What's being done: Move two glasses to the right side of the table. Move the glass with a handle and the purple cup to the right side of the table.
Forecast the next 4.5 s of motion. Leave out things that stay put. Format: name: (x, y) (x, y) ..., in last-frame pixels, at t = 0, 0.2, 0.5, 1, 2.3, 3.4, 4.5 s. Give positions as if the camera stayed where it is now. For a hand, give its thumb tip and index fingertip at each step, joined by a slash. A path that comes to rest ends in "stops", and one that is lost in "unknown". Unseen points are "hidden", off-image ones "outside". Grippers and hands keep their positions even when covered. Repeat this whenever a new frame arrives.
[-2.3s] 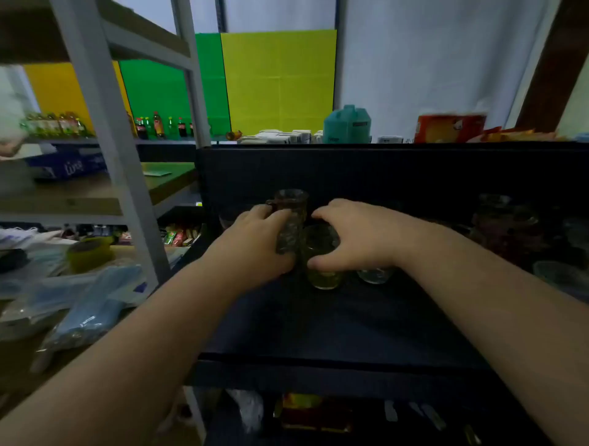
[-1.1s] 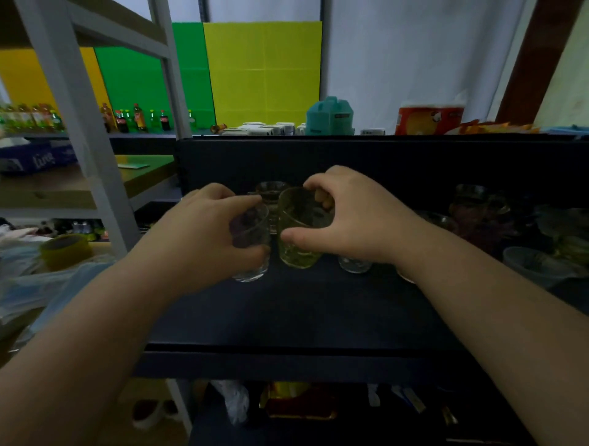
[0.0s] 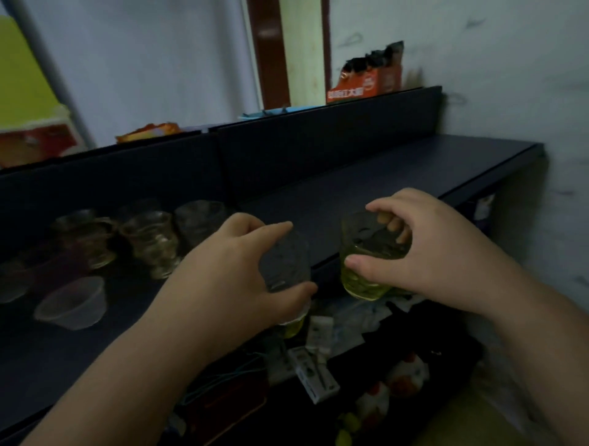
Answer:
clear glass tumbler: (287, 271) (336, 218) (360, 171) (382, 149) (360, 151) hidden hidden
yellow glass tumbler: (370, 255) (401, 213) (415, 158) (418, 134) (380, 145) hidden hidden
left hand: (324, 293)/(303, 209) (364, 231)/(344, 173) (381, 177)/(364, 139) (397, 150)/(379, 126) (370, 152)/(347, 137) (283, 263)/(224, 226) outside
right hand: (347, 266)/(357, 204) (384, 217)/(393, 178) (401, 157)/(408, 136) (405, 138)/(399, 122) (372, 146)/(365, 126) (308, 221)/(279, 188) outside

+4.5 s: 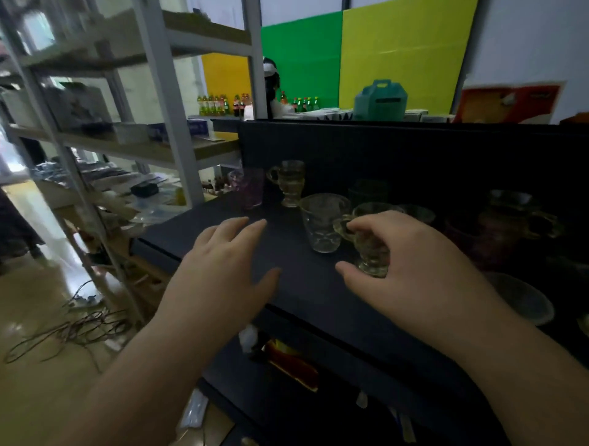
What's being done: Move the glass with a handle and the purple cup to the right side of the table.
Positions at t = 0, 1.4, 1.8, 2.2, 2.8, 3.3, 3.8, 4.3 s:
purple cup: (248, 188) (238, 186) (226, 178) (226, 168) hidden hidden hidden hidden
amber footed glass with handle: (291, 183) (277, 184) (266, 163) (307, 145) hidden hidden outside outside
left hand: (283, 267)/(266, 208) (251, 187)/(258, 165) (241, 179)/(247, 153) (249, 168)/(264, 129) unknown
right hand: (334, 262)/(339, 216) (272, 175)/(294, 172) (262, 154)/(287, 154) (299, 116)/(353, 102) unknown

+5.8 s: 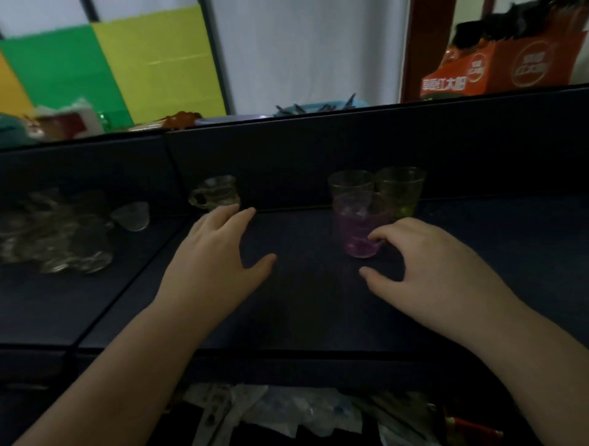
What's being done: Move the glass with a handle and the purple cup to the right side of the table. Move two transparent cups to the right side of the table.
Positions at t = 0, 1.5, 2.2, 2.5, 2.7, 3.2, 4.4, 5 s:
left hand: (275, 256)/(251, 203) outside outside outside outside outside outside outside
right hand: (356, 269)/(361, 232) outside outside outside outside outside outside outside

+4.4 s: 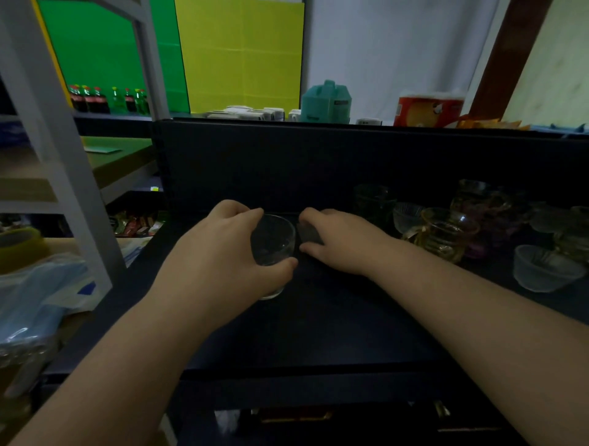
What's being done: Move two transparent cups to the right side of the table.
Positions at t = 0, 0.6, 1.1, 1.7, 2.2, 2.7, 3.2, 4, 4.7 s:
clear glass tumbler: (272, 252) (322, 255) outside outside outside outside outside outside outside
small ribbed translucent cup: (309, 234) (375, 240) outside outside outside outside outside outside outside
left hand: (301, 261)/(267, 200) (357, 271)/(317, 197) outside outside outside outside outside outside outside
right hand: (299, 247)/(297, 221) (355, 264)/(364, 201) outside outside outside outside outside outside outside

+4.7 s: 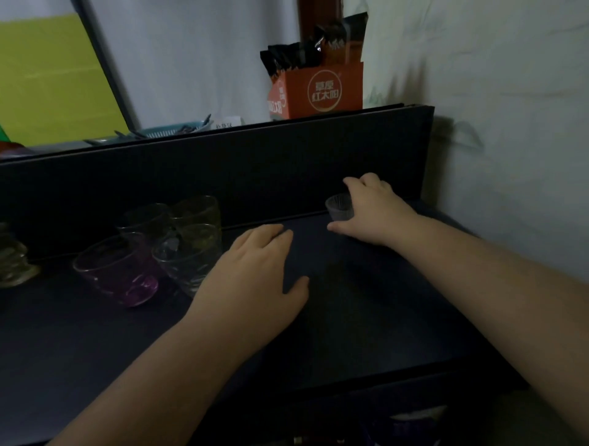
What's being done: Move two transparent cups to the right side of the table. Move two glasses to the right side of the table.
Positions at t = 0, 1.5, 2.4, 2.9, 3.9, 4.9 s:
left hand: (314, 268)/(297, 209) outside outside outside outside outside
right hand: (328, 225)/(347, 176) outside outside outside outside outside

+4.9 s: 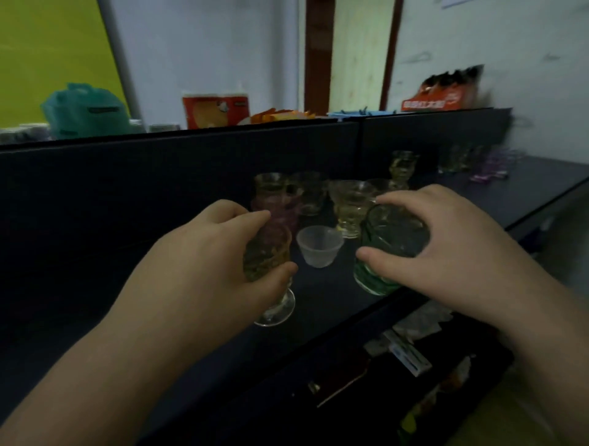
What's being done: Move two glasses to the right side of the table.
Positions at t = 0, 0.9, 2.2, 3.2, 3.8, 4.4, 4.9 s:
amber footed glass with handle: (270, 271) (536, 194) hidden (444, 174) stops
green glass tumbler: (388, 249) outside (531, 157) (521, 150) (496, 148) (549, 135) hidden
left hand: (301, 271)/(280, 207) (578, 186)/(539, 155) (504, 166)/(480, 145) (549, 161)/(526, 141) (541, 161)/(517, 141) (541, 174)/(523, 147) (532, 229)/(501, 195)
right hand: (358, 253)/(366, 194) outside/(586, 160) (532, 160)/(501, 142) (521, 147)/(506, 133) (501, 151)/(489, 135) (553, 167)/(538, 153) (534, 207)/(508, 182)

